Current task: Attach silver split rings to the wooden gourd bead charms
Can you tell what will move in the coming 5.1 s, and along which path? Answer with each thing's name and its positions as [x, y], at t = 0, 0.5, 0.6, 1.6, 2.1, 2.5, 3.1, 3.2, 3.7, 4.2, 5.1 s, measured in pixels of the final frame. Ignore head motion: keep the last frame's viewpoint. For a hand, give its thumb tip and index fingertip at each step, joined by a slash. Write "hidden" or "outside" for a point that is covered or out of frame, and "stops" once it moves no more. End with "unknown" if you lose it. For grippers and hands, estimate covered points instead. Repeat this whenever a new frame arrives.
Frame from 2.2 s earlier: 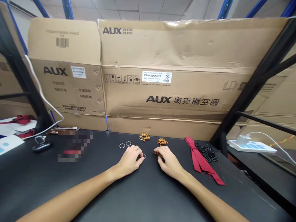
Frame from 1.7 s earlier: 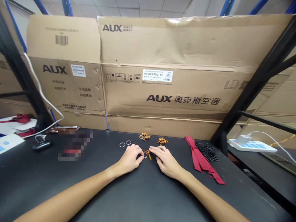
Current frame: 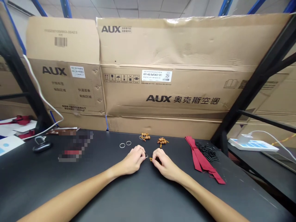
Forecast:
wooden gourd bead charm: [152, 160] [152, 161] [152, 160] [150, 161] [150, 161] [149, 161] [150, 160] [150, 160] [150, 168] [150, 167] [152, 163]

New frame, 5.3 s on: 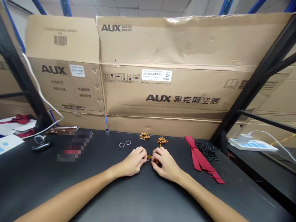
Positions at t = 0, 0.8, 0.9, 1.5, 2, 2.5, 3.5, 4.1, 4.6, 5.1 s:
silver split ring: [147, 159] [148, 161] [149, 161] [148, 159] [149, 159] [149, 160] [143, 142] stops
wooden gourd bead charm: [154, 161] [153, 161] [153, 161] [151, 159] [151, 159] [151, 159] [150, 147] [150, 141] stops
left hand: [146, 158]/[146, 163] [147, 163]/[147, 163] [147, 161]/[146, 163] [147, 162]/[147, 164] [148, 161]/[147, 164] [147, 162]/[147, 164] [145, 158]/[144, 153] [145, 160]/[146, 151] [145, 160]/[146, 152] [145, 157]/[142, 149]
right hand: [154, 161]/[154, 163] [152, 161]/[152, 164] [152, 160]/[152, 164] [153, 158]/[153, 162] [153, 158]/[153, 161] [153, 157]/[153, 161] [151, 160]/[149, 153] stops

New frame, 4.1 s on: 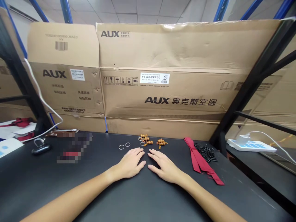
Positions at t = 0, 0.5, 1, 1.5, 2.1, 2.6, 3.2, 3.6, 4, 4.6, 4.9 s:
silver split ring: [128, 144] [128, 144] [132, 145] [138, 149] [145, 155] [146, 156] [145, 159] stops
wooden gourd bead charm: [162, 144] [162, 144] [162, 144] [161, 144] [155, 153] [157, 157] [156, 159] stops
left hand: [145, 162]/[145, 153] [145, 162]/[146, 154] [144, 159]/[142, 150] [146, 162]/[147, 154] [143, 158]/[145, 158] [144, 159]/[147, 159] [144, 159]/[146, 160] [144, 160]/[143, 161] stops
right hand: [150, 167]/[148, 154] [150, 167]/[148, 155] [150, 165]/[148, 155] [166, 149]/[160, 144] [158, 153]/[156, 154] [155, 157]/[156, 160] [153, 158]/[156, 163] stops

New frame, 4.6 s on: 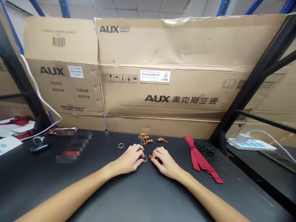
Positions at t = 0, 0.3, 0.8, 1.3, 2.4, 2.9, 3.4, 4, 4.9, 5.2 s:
wooden gourd bead charm: [155, 158] [155, 158] [154, 158] [153, 159] [155, 167] [152, 158] [152, 160] [157, 162] stops
left hand: [143, 160]/[144, 159] [144, 158]/[143, 161] [143, 158]/[143, 162] [143, 158]/[143, 162] [147, 160]/[146, 165] [146, 159]/[147, 164] [146, 158]/[146, 163] [149, 166]/[146, 165] [145, 161]/[145, 163] [145, 161]/[145, 163]

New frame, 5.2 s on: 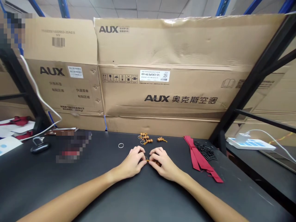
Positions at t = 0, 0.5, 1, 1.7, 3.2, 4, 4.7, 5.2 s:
silver split ring: [147, 160] [147, 160] [147, 161] [148, 160] [140, 143] stops
wooden gourd bead charm: [154, 162] [155, 161] [155, 161] [156, 159] [146, 144] stops
left hand: [145, 161]/[145, 163] [146, 161]/[145, 165] [146, 161]/[145, 165] [147, 162]/[146, 165] [144, 159]/[145, 150] stops
right hand: [151, 162]/[151, 164] [151, 160]/[151, 163] [152, 160]/[152, 162] [154, 156]/[154, 159] [152, 160]/[150, 151] stops

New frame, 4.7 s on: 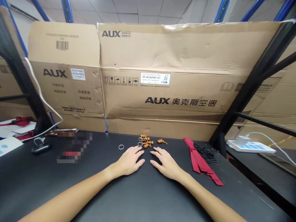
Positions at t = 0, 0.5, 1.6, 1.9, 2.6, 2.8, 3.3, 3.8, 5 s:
silver split ring: [121, 147] [121, 147] [133, 149] [136, 151] [144, 158] stops
wooden gourd bead charm: [161, 141] [161, 141] [160, 142] [155, 150] [156, 156] [155, 157] [155, 158] [155, 158] [155, 162]
left hand: [144, 161]/[145, 152] [144, 160]/[145, 152] [144, 161]/[145, 155] [145, 163]/[149, 160] [144, 159]/[146, 159] [143, 159]/[146, 160] [145, 161]/[143, 161] stops
right hand: [151, 162]/[150, 153] [152, 162]/[150, 153] [161, 149]/[162, 146] [160, 150]/[158, 152] [156, 158]/[152, 153] [160, 156]/[151, 152] [155, 157]/[154, 158] [155, 158]/[154, 159] [153, 162]/[152, 164]

